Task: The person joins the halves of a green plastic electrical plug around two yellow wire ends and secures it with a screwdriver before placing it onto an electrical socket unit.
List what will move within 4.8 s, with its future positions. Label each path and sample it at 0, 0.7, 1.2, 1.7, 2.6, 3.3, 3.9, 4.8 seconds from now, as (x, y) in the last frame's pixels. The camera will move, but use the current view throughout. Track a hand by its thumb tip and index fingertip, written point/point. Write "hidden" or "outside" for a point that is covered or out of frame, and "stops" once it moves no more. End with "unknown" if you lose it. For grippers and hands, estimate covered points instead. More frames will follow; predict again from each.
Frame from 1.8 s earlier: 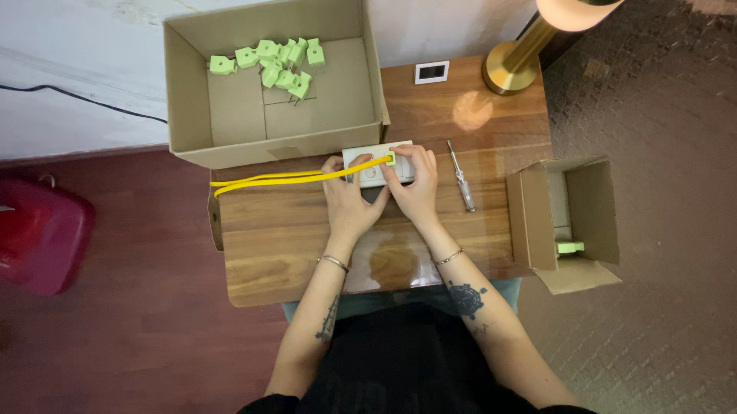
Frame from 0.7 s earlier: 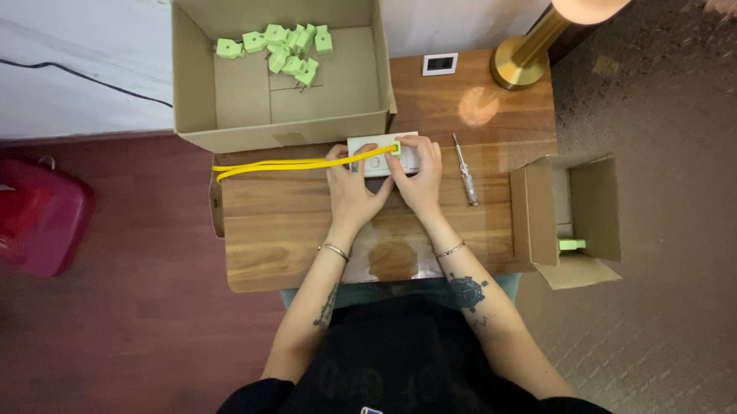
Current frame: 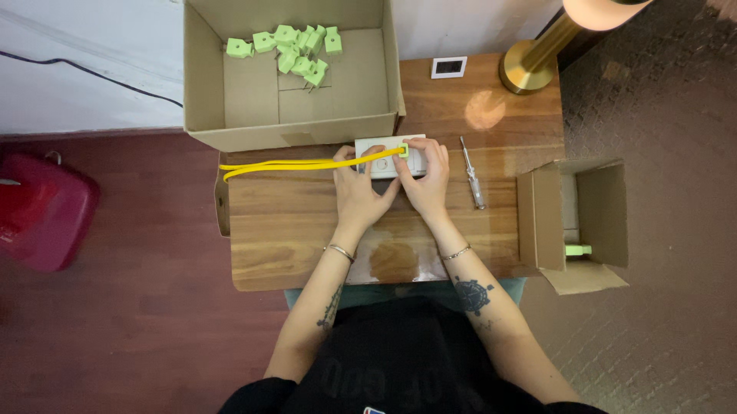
right hand: (395, 156)/(406, 144) (394, 155)/(405, 144) (394, 155)/(405, 144) (394, 155)/(407, 144) (395, 156)/(406, 144) (395, 155)/(406, 144) (396, 156)/(407, 146) (353, 293)/(350, 287)

